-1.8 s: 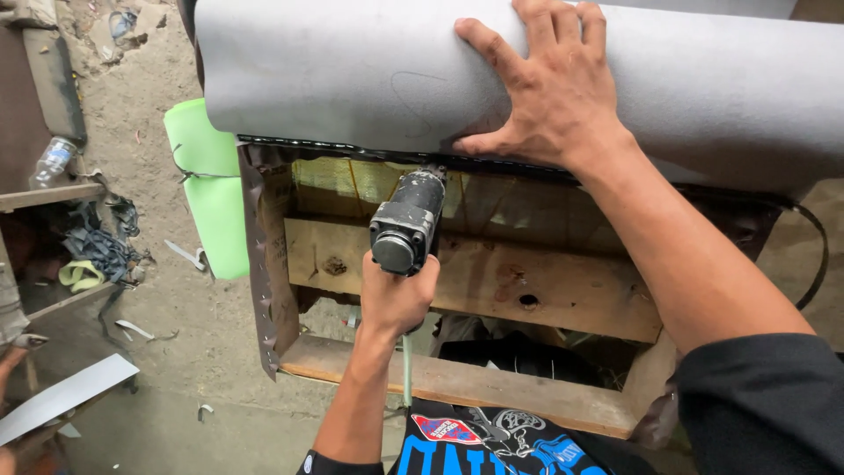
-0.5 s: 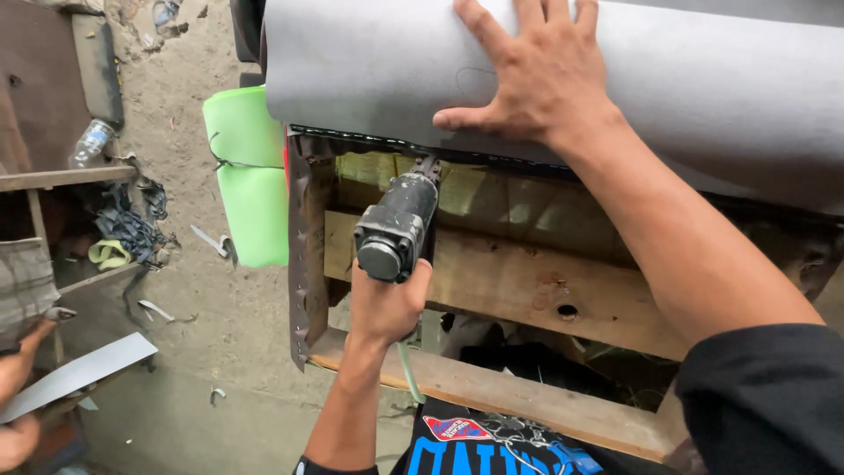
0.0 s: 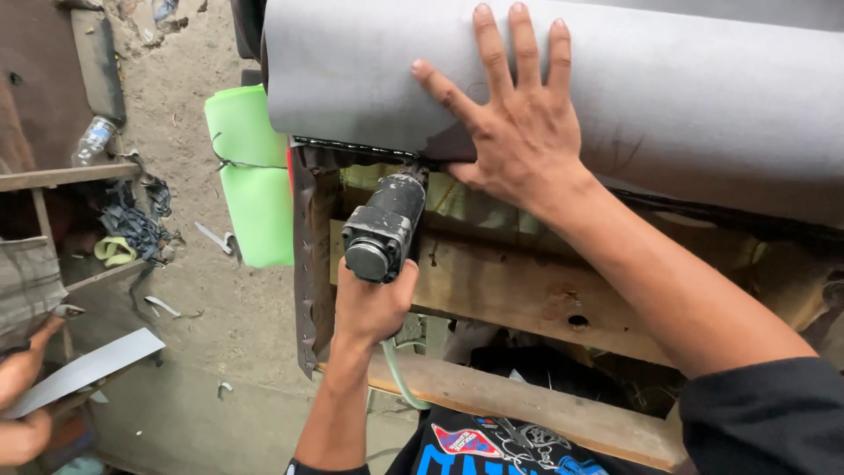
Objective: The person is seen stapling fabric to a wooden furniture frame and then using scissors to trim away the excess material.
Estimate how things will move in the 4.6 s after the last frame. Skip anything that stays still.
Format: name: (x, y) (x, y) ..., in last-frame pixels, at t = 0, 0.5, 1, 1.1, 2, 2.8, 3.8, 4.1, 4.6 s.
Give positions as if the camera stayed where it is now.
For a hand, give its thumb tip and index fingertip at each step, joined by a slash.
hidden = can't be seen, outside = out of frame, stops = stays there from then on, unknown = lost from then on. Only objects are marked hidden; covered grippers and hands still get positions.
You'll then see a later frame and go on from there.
pneumatic staple gun: (386, 224) (399, 225) (404, 222) (404, 221) (384, 228) (385, 219) (390, 218) (382, 216) (398, 238)
brown upholstery sheet with gray backing: (561, 95) (553, 94) (546, 92) (544, 93) (540, 94) (541, 95) (548, 93) (557, 98) (574, 95)
left hand: (405, 263)/(401, 270) (416, 265)/(399, 282) (420, 265)/(399, 279) (419, 264)/(401, 278) (406, 267)/(391, 281) (404, 262)/(384, 276) (404, 262)/(384, 273) (401, 260)/(390, 271) (424, 276)/(409, 294)
right hand: (454, 182)/(413, 59) (451, 173)/(415, 59) (453, 170)/(416, 60) (456, 169)/(417, 61) (457, 169)/(420, 59) (457, 170)/(418, 57) (458, 168)/(419, 60) (467, 172)/(423, 60) (489, 174)/(454, 32)

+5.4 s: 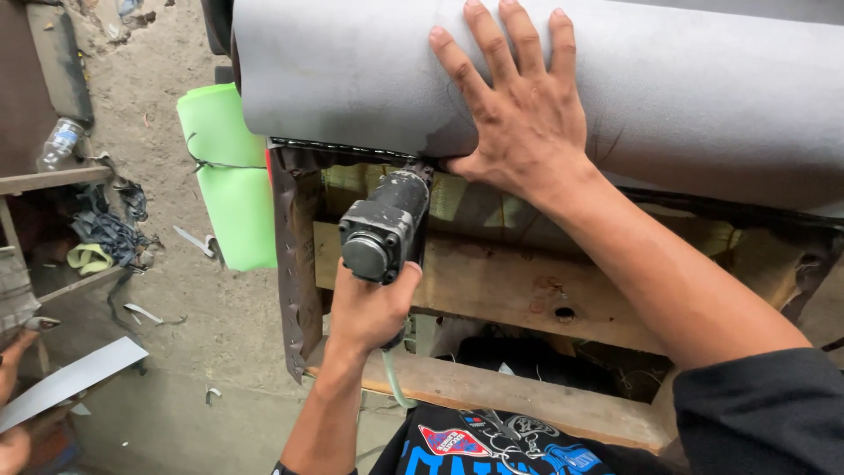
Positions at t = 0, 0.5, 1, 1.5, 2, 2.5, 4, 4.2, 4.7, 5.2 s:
pneumatic staple gun: (386, 226) (411, 235) (421, 233) (420, 234) (430, 242) (431, 240) (435, 230) (392, 242) (386, 236) (396, 232)
left hand: (408, 265)/(400, 274) (434, 277)/(414, 301) (441, 273)/(422, 297) (440, 270)/(427, 290) (450, 276)/(433, 298) (451, 273)/(436, 294) (449, 271)/(438, 285) (421, 280)/(418, 277) (409, 277)/(395, 293) (415, 272)/(396, 291)
right hand: (453, 169)/(435, 33) (459, 171)/(437, 33) (471, 174)/(437, 36) (494, 172)/(436, 43) (490, 170)/(438, 42) (487, 171)/(438, 40) (481, 181)/(436, 39) (469, 181)/(437, 37) (453, 179)/(439, 34) (449, 181)/(439, 35)

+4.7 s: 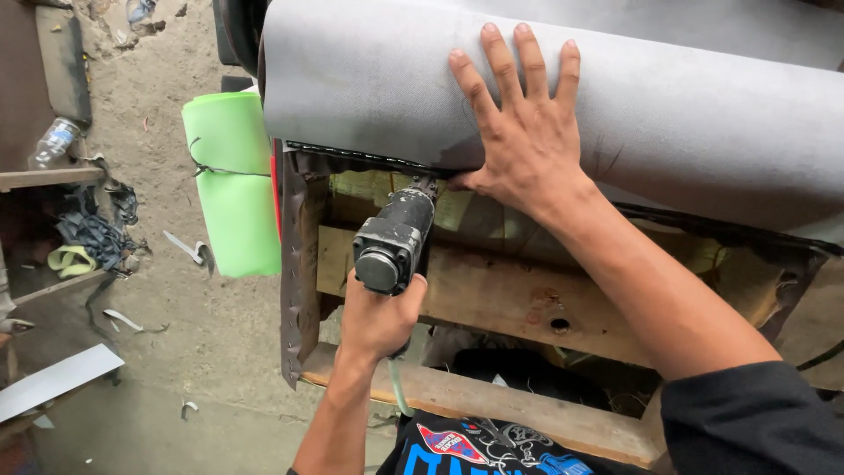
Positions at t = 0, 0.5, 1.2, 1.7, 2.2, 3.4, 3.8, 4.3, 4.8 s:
pneumatic staple gun: (394, 239) (403, 237) (401, 235) (403, 231) (376, 259) (416, 234) (419, 232) (404, 233) (294, 340)
left hand: (414, 280)/(401, 294) (419, 276)/(401, 293) (415, 274)/(396, 288) (415, 273)/(394, 284) (403, 296)/(396, 301) (438, 274)/(422, 295) (437, 275)/(419, 291) (430, 278)/(425, 285) (360, 383)/(358, 386)
right hand: (459, 189)/(455, 54) (455, 191)/(455, 55) (449, 188)/(454, 56) (451, 187)/(454, 56) (457, 209)/(454, 54) (465, 199)/(452, 60) (464, 198)/(453, 59) (464, 196)/(454, 57) (468, 180)/(457, 49)

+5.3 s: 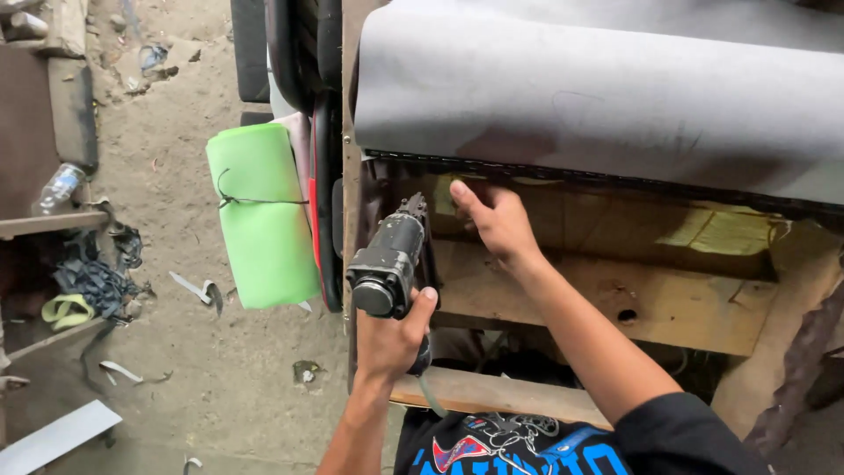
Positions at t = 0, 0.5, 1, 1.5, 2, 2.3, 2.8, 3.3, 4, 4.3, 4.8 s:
pneumatic staple gun: (390, 261) (378, 221) (388, 215) (390, 210) (387, 221) (396, 222) (407, 217) (411, 221) (311, 364) (274, 437) (230, 416)
brown upholstery sheet with gray backing: (600, 103) (600, 103) (600, 103) (600, 103) (600, 103) (600, 103) (600, 103) (600, 103) (586, 94) (584, 73) (605, 286)
left hand: (428, 289)/(429, 319) (403, 243)/(403, 261) (407, 243)/(409, 267) (407, 238)/(410, 260) (408, 248)/(408, 269) (418, 247)/(422, 270) (427, 252)/(428, 269) (433, 255)/(430, 275) (346, 389)/(354, 410) (312, 451)/(307, 430) (262, 438)/(270, 462)
right hand: (449, 189)/(457, 191) (409, 180)/(415, 192) (415, 183)/(398, 196) (418, 182)/(400, 190) (419, 184)/(400, 202) (429, 187)/(410, 209) (440, 182)/(418, 205) (440, 185)/(420, 204) (624, 12)/outside (626, 9)/(640, 23) (544, 409)/(560, 393)

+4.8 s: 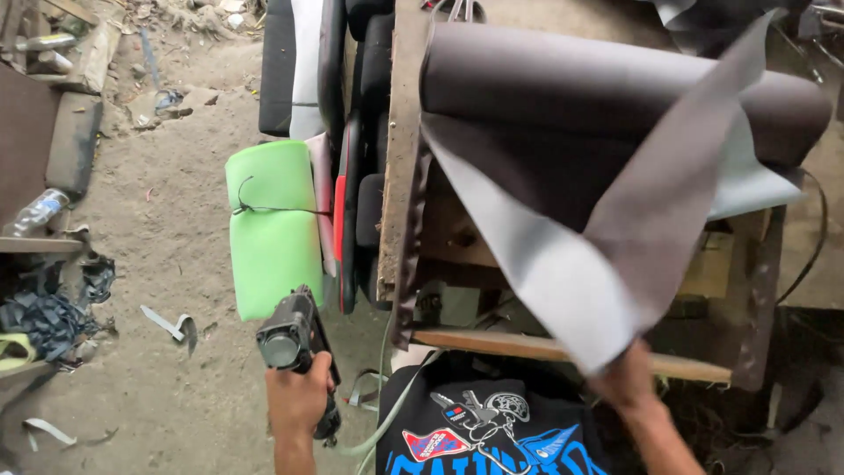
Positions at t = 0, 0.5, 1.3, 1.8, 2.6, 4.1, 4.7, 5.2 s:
pneumatic staple gun: (294, 336) (317, 347) (354, 300) (371, 323) (346, 335) (347, 323) (356, 313) (345, 390)
brown upholstery sheet with gray backing: (613, 224) (582, 203) (564, 259) (569, 261) (581, 255) (575, 269) (584, 270) (590, 245)
left hand: (322, 361)/(330, 384) (351, 354)/(327, 356) (402, 321)/(377, 322) (405, 343)/(388, 372) (386, 346)/(380, 354) (382, 362)/(386, 362) (388, 353)/(393, 348) (375, 396)/(364, 409)
right hand: (574, 341)/(586, 324) (696, 225)/(684, 228) (678, 391)/(671, 389) (712, 382)/(700, 380) (744, 370)/(709, 351) (758, 385)/(717, 356) unknown

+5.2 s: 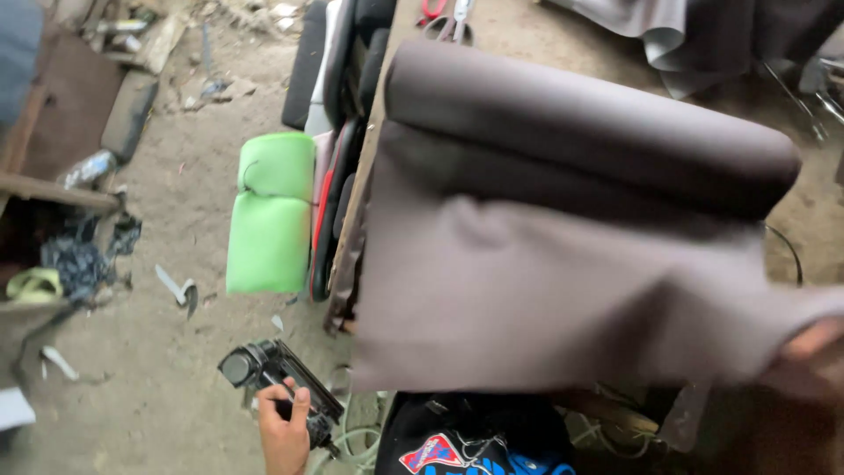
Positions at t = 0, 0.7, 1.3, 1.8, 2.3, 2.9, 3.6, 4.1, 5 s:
pneumatic staple gun: (273, 379) (190, 336) (357, 116) (362, 114) (366, 112) (306, 131) (251, 37) outside (443, 12)
brown upholstery sheet with gray backing: (567, 284) (521, 85) (538, 78) (538, 77) (539, 76) (536, 81) (542, 84) (534, 81) (534, 81)
gray-handled scissors: (455, 22) (455, 22) (455, 22) (455, 22) (455, 22) (455, 22) (455, 22) (455, 22) outside
left hand: (299, 389)/(288, 400) (236, 346)/(225, 319) (361, 154)/(370, 154) (366, 154)/(362, 157) (372, 150)/(374, 153) (327, 166)/(336, 159) (243, 73)/(237, 60) (430, 22)/(426, 3) (475, 83)/(477, 63)
right hand: (753, 306)/(743, 293) (399, 122)/(400, 61) (387, 113)/(395, 90) (385, 112)/(393, 89) (386, 112)/(393, 88) (384, 110)/(394, 87) (453, 54)/(470, 70) (407, 257)/(421, 239) (463, 230)/(462, 241)

